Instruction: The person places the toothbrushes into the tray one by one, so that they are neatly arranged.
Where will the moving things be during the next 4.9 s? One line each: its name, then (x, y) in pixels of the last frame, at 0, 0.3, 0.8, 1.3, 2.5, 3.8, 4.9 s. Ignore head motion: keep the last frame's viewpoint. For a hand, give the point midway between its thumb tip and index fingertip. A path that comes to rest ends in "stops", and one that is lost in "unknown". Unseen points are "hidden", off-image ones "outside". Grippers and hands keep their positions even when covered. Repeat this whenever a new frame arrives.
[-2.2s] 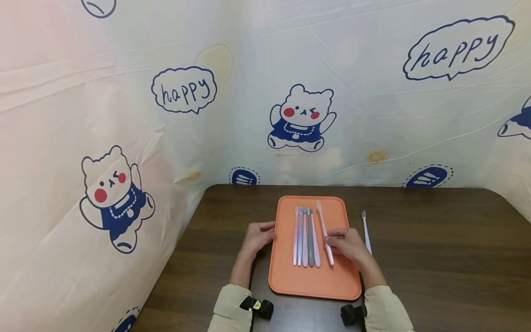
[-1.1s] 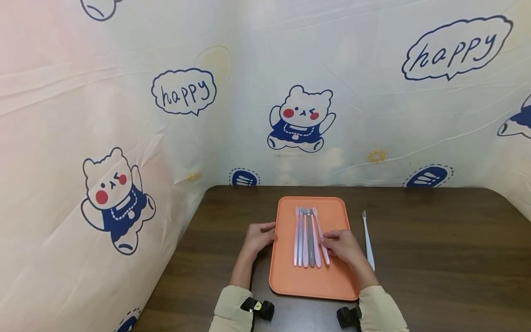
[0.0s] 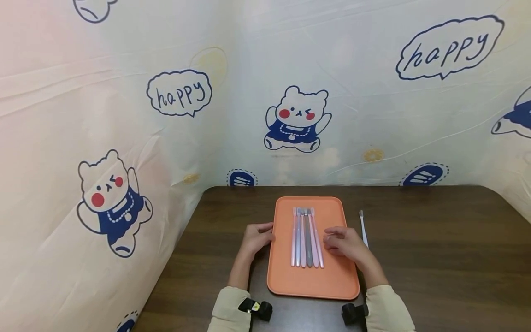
right hand: (318, 237) (323, 234) (327, 233) (334, 231) (360, 233) (360, 243) (360, 246)

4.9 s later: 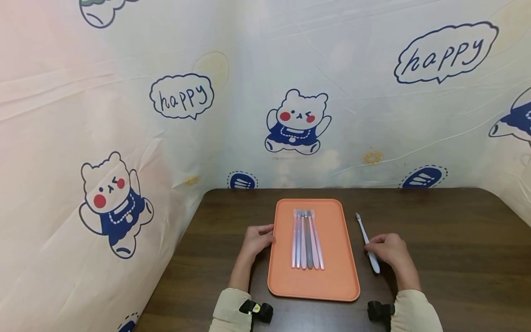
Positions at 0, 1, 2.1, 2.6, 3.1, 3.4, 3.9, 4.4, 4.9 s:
light blue toothbrush: (368, 243) (365, 240) (357, 234) (354, 233) (349, 233) (347, 232) (344, 232) (341, 233) (336, 234)
right hand: (361, 247) (358, 243) (350, 237) (347, 236) (342, 235) (340, 235) (336, 235) (333, 235) (330, 235)

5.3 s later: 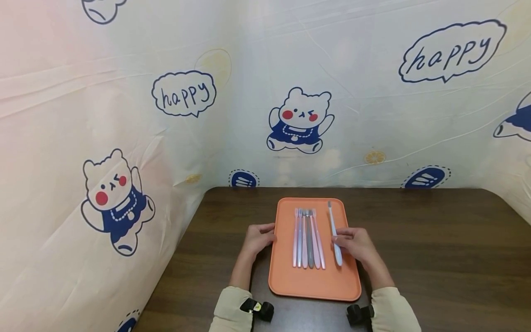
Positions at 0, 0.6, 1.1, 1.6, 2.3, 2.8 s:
light blue toothbrush: (334, 234) (329, 236) (327, 237) (326, 237) stops

